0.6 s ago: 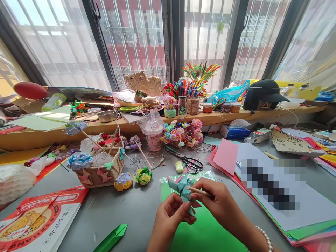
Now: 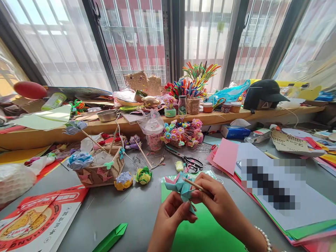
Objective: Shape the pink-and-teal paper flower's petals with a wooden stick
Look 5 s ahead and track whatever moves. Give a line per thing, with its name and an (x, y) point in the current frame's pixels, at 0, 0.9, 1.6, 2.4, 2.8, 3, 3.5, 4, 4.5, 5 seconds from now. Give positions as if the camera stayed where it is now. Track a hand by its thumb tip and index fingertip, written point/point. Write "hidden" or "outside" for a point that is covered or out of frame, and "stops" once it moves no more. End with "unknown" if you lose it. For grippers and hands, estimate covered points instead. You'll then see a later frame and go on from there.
pink-and-teal paper flower: (182, 187) (176, 194) (175, 194) (176, 195) (178, 193) (177, 191) (179, 196) (176, 194) (172, 190) (176, 193)
wooden stick: (206, 191) (201, 198) (200, 198) (200, 195) (205, 199) (204, 202) (205, 215) (206, 198) (203, 198) (203, 198)
left hand: (192, 203)/(188, 208) (187, 204)/(165, 175) (188, 202)/(166, 178) (188, 202)/(168, 179) (188, 203)/(167, 176) (185, 204)/(172, 181) (188, 210)/(177, 187) (185, 201)/(175, 185) (174, 193)/(169, 184) (181, 195)/(177, 187)
right hand: (192, 191)/(194, 202) (187, 198)/(186, 207) (192, 197)/(186, 203) (190, 196)/(189, 203) (195, 197)/(189, 200) (196, 198)/(190, 201) (199, 205)/(190, 208) (202, 200)/(190, 196) (191, 196)/(188, 200) (190, 195)/(188, 197)

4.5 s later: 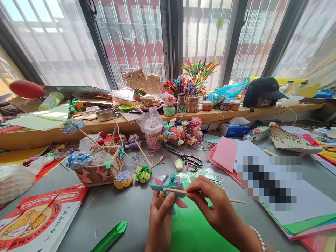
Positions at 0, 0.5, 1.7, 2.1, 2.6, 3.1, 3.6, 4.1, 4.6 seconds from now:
pink-and-teal paper flower: (172, 188) (175, 191) (181, 189) stops
wooden stick: (202, 195) (203, 195) (209, 193) (207, 192) (210, 196) (211, 196) (208, 192) stops
left hand: (174, 191)/(169, 182) (181, 193)/(177, 185) (176, 197)/(182, 193) (174, 197)/(181, 196) (180, 203)/(186, 199) (178, 198)/(183, 197) (175, 197)/(181, 196) (176, 195)/(161, 175) (187, 199)/(180, 180)

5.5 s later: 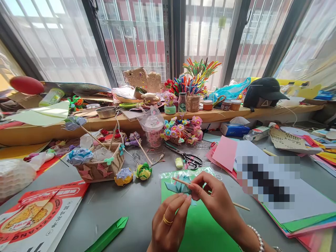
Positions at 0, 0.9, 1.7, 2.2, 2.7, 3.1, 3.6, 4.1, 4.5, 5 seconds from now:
wooden stick: (209, 193) (208, 193) (208, 191) (206, 191) (201, 182) (197, 186) (203, 185) (210, 187) (206, 187) (207, 188)
left hand: (183, 205)/(191, 199) (184, 213)/(191, 202) (180, 203)/(187, 197) (177, 203)/(184, 199) (173, 198)/(178, 195) (173, 196)/(177, 194) (185, 204)/(184, 195) (178, 193)/(184, 189) (174, 196)/(182, 192) (176, 198)/(183, 193)
right hand: (189, 183)/(192, 191) (188, 184)/(193, 192) (188, 184)/(191, 191) (189, 184)/(191, 187) (195, 179)/(192, 184) (191, 183)/(186, 179) (193, 182)/(191, 186) (191, 193)/(184, 194) (188, 193)/(185, 192) (188, 192)/(187, 193)

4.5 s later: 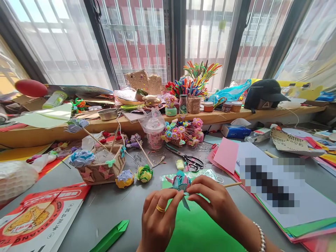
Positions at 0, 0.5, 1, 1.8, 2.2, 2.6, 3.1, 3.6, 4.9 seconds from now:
wooden stick: (208, 190) (208, 191) (207, 191) (199, 190) (200, 188) (200, 188) (202, 188) (206, 193) (210, 187)
left hand: (175, 199)/(183, 194) (177, 201)/(184, 195) (178, 200)/(183, 195) (188, 194)/(191, 198) (191, 196)/(190, 202) (192, 197)/(191, 203) (193, 199)/(192, 205) (191, 195)/(192, 198) (190, 196)/(193, 200)
right hand: (189, 196)/(186, 194) (189, 195)/(189, 196) (187, 196)/(186, 196) (194, 188)/(192, 193) (196, 185)/(193, 191) (196, 185)/(193, 191) (198, 186)/(194, 188) (194, 190)/(193, 188) (195, 188)/(195, 188)

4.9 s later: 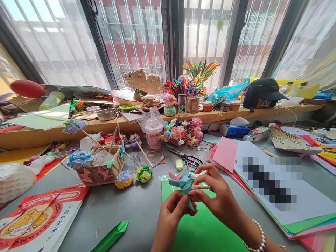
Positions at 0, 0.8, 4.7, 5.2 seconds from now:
pink-and-teal paper flower: (184, 183) (175, 189) (183, 200) (182, 202)
wooden stick: (209, 187) (209, 196) (212, 209) (211, 211)
left hand: (190, 196)/(193, 200) (179, 198)/(176, 193) unknown
right hand: (194, 188)/(194, 188) (191, 194)/(193, 195) (201, 203)/(187, 195) (200, 202)/(187, 194)

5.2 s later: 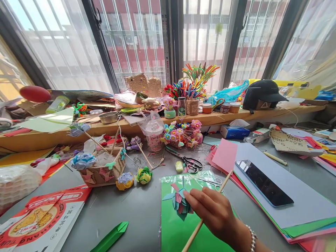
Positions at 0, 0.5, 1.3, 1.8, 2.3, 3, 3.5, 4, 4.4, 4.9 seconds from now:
pink-and-teal paper flower: (180, 203) (180, 202) (176, 208) (178, 202) (179, 202) (179, 201) (183, 188) (186, 193) stops
wooden stick: (207, 212) (207, 212) (203, 215) (200, 213) (200, 214) (199, 204) (204, 193) (202, 188) (203, 191) (203, 192)
right hand: (197, 204)/(185, 196) (198, 203)/(185, 197) (189, 202)/(183, 199) (189, 198)/(184, 195) (191, 201)/(184, 197) (187, 196)/(182, 195) (195, 187)/(190, 185) (192, 187)/(195, 194) (192, 191)/(191, 195) (196, 193)/(195, 195)

